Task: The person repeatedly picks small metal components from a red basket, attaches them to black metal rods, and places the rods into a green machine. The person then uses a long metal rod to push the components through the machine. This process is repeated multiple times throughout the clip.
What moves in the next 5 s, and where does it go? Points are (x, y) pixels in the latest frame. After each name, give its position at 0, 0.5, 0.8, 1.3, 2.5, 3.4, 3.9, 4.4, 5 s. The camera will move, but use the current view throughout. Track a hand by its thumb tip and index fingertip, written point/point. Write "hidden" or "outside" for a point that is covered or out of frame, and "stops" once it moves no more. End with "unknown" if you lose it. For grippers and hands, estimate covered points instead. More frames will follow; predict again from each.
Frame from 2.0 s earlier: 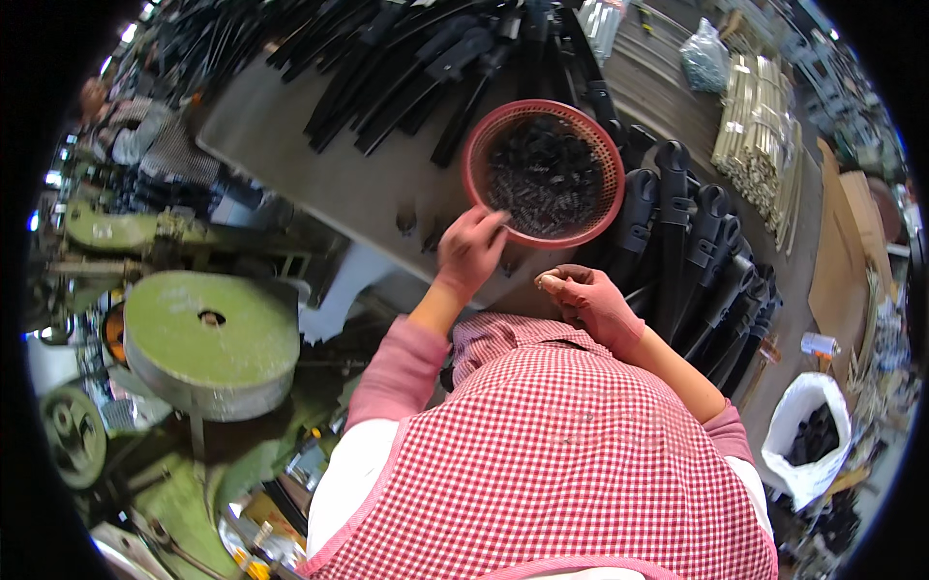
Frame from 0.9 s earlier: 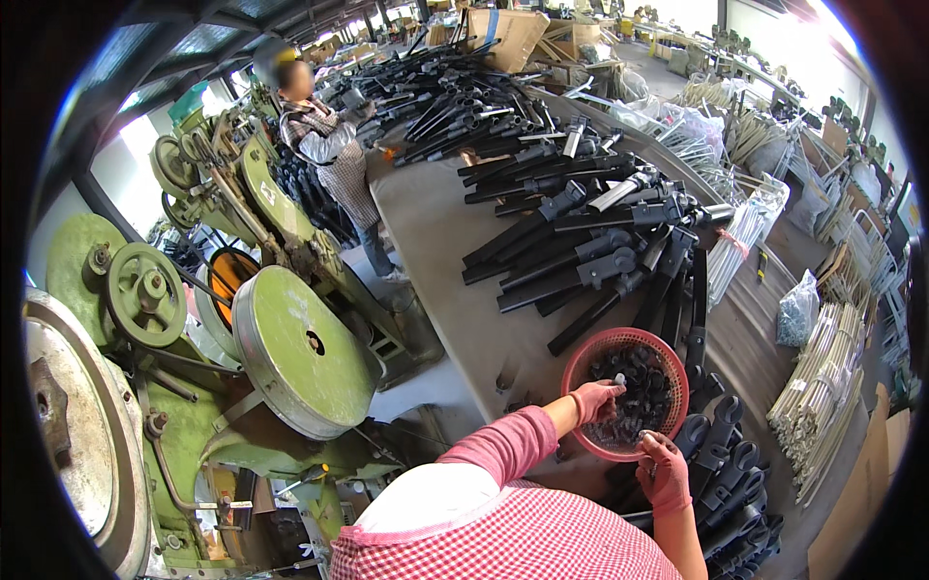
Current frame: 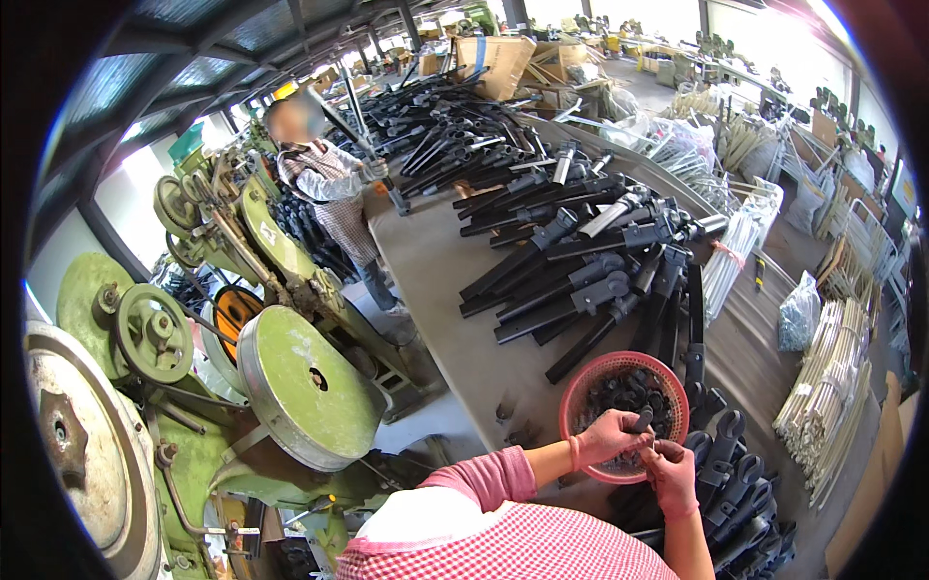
small black plastic clip: (644, 419) (645, 418) (642, 424) (635, 463) hidden hidden hidden hidden hidden
small black plastic clip: hidden hidden hidden hidden hidden (621, 451) (626, 444) (634, 447) (605, 473)
left hand: (649, 438)/(651, 440) (637, 430)/(652, 423) (630, 431)/(642, 444) (619, 467)/(627, 464) (612, 420)/(612, 419) (625, 467)/(633, 465) (630, 451)/(631, 452) (619, 449)/(627, 452) (591, 472)/(596, 472)
right hand: (648, 447)/(644, 450) (644, 450)/(651, 440) (646, 456)/(653, 449) (627, 484)/(626, 475) (632, 511)/(624, 520) (632, 474)/(627, 476) (653, 458)/(649, 452) (637, 462)/(638, 452) (600, 495)/(603, 484)

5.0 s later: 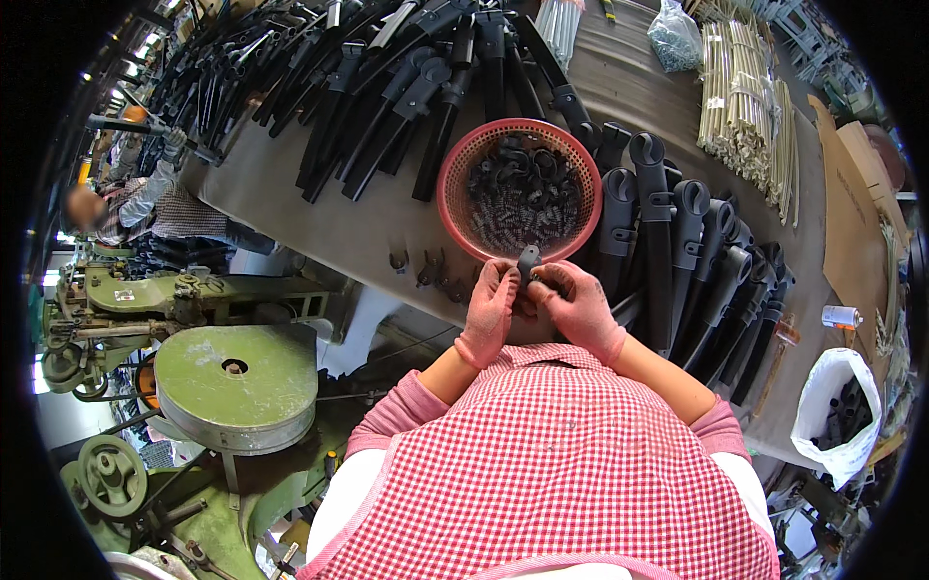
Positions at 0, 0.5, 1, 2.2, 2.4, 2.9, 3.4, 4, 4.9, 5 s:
small black plastic clip: (527, 262) (542, 277) (533, 283) hidden hidden hidden hidden hidden hidden hidden
small black plastic clip: hidden hidden hidden (509, 197) (499, 190) (521, 188) (503, 187) (536, 191) (546, 253) (533, 271)
left hand: (512, 269)/(519, 266) (527, 287)/(533, 279) (522, 294)/(527, 285) (508, 199)/(510, 197) (490, 182)/(490, 188) (538, 203)/(545, 194) (532, 200)/(541, 200) (536, 205)/(546, 218) (526, 260)/(538, 246) (516, 281)/(527, 257)
right hand: (536, 290)/(533, 275) (547, 294)/(540, 285) (536, 313)/(540, 298) (565, 240)/(557, 235) (575, 227)/(569, 222) (580, 204)/(580, 203) (564, 215)/(562, 209) (566, 219)/(567, 212) (548, 268)/(543, 265) (544, 303)/(534, 292)

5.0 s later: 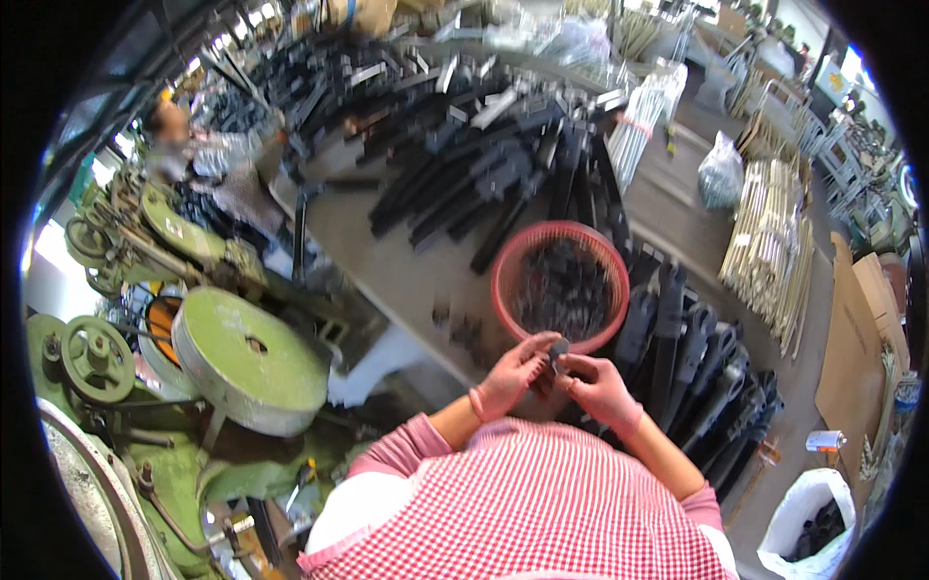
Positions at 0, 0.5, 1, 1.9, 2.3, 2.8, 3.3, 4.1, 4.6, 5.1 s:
left hand: (543, 356)/(556, 340) (496, 398)/(493, 386) (539, 336)/(532, 336) (580, 300)/(584, 302) (575, 313)/(576, 314) (508, 407)/(507, 396) (514, 339)/(515, 331) (533, 294)/(524, 279) (521, 290)/(520, 283) (566, 287)/(576, 287)
right hand: (561, 379)/(555, 369) (563, 412)/(560, 407) (586, 390)/(582, 387) (604, 313)/(606, 307) (593, 324)/(591, 316) (566, 353)/(567, 344) (546, 345)/(557, 324) (552, 325)/(557, 323) (576, 307)/(573, 306) (587, 297)/(582, 297)

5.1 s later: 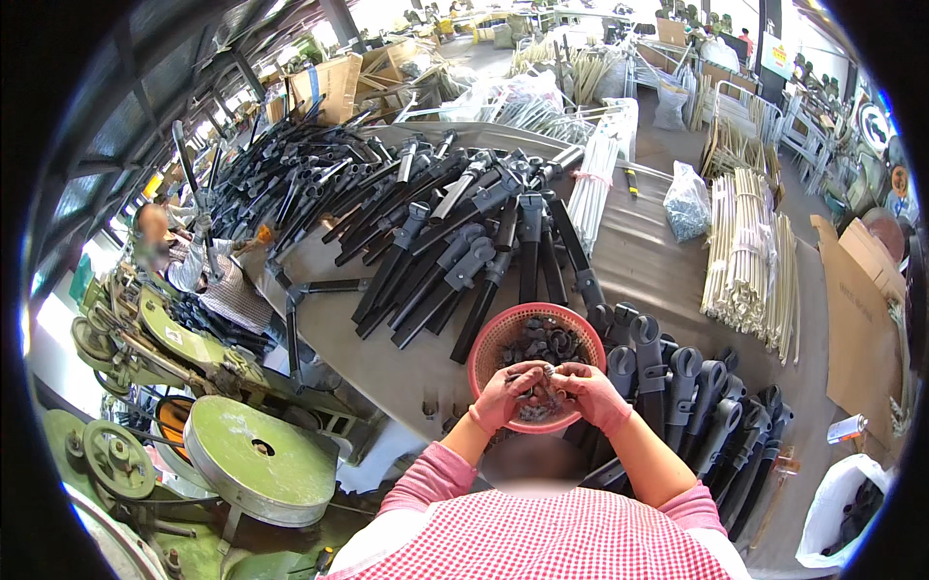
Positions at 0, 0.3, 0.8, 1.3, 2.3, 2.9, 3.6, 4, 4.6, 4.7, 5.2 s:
small black plastic clip: (517, 378) (522, 379) (523, 377) (511, 379) (529, 367) (545, 369) (522, 370) (545, 365) (544, 379) stops
small metal spring: (549, 371) (552, 375) (552, 373) (545, 381) (555, 374) (558, 372) hidden hidden (562, 382) stops
left hand: (535, 371)/(547, 367) (546, 377)/(553, 371) (544, 372)/(551, 367) (544, 395)/(546, 382) (535, 379)/(541, 374) (550, 384)/(557, 372) (537, 374)/(535, 366) (557, 372)/(554, 360) (555, 389)/(558, 382) (554, 391)/(557, 385) (560, 384)/(567, 381)
right hand: (557, 376)/(554, 376) (560, 381)/(555, 380) (552, 381)/(552, 379) (547, 383)/(545, 388) (563, 375)/(557, 369) (567, 374)/(559, 375) (548, 358)/(543, 360) (569, 368)/(567, 370) (568, 385)/(563, 390) (566, 391)/(562, 397) (587, 394)/(585, 387)

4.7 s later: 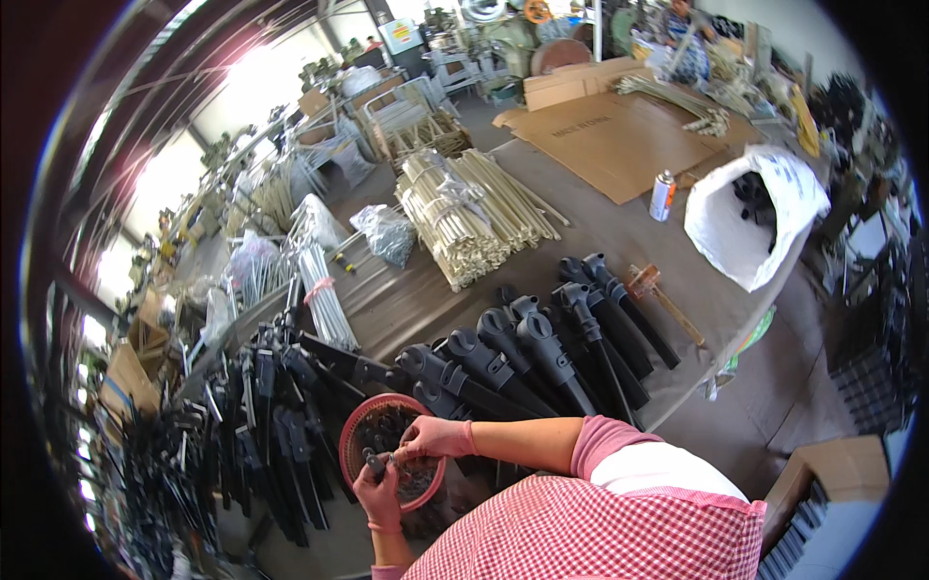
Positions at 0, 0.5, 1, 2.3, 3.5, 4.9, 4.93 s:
small black plastic clip: (374, 464) (369, 463) (368, 470) (366, 519) hidden (370, 518) (370, 518)
small black plastic clip: hidden hidden hidden hidden (374, 458) (430, 484) (430, 487)
left hand: (392, 463)/(391, 457) (386, 457)/(389, 450) (383, 469)/(393, 452) (373, 516)/(368, 517) (376, 461)/(378, 461) (426, 500)/(425, 486) (426, 503)/(424, 489)
right hand: (395, 457)/(402, 461) (405, 445)/(398, 442) (390, 460)/(386, 455) (445, 506)/(450, 503) (418, 456)/(414, 454) (433, 496)/(433, 492) (434, 500)/(433, 496)

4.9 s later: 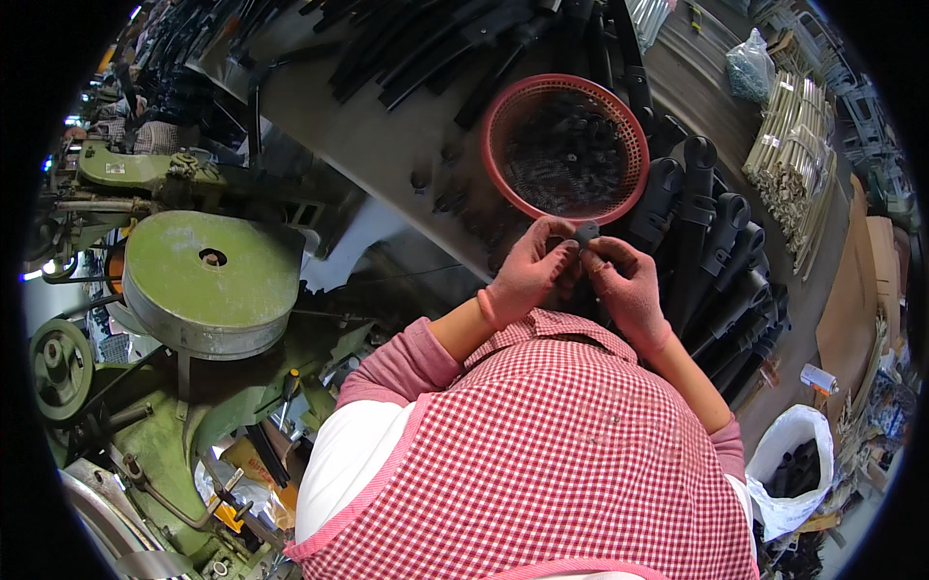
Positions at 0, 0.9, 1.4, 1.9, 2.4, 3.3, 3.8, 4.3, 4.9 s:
small black plastic clip: (585, 233) (464, 172) (416, 152) (416, 152) (416, 152) (416, 152) (416, 152) hidden hidden
small black plastic clip: hidden hidden (614, 187) (601, 186) (616, 181) (411, 214) hidden hidden hidden
small black plastic clip: hidden hidden hidden hidden hidden hidden hidden (540, 150) (612, 190)
small metal spring: hidden hidden hidden hidden hidden hidden (615, 245) (611, 241) (631, 214)
left hand: (568, 242)/(581, 229) (521, 148)/(514, 153) (618, 213)/(622, 204) (615, 207)/(621, 202) (603, 196)/(623, 194) (414, 219)/(407, 207) (536, 168)/(531, 154) (545, 154)/(541, 144) (618, 215)/(626, 209)
right hand: (586, 256)/(580, 246) (610, 246)/(601, 243) (629, 216)/(626, 216) (651, 212)/(642, 205) (639, 216)/(634, 204) (604, 258)/(597, 250) (629, 244)/(617, 243) (621, 248)/(610, 243) (638, 226)/(627, 221)

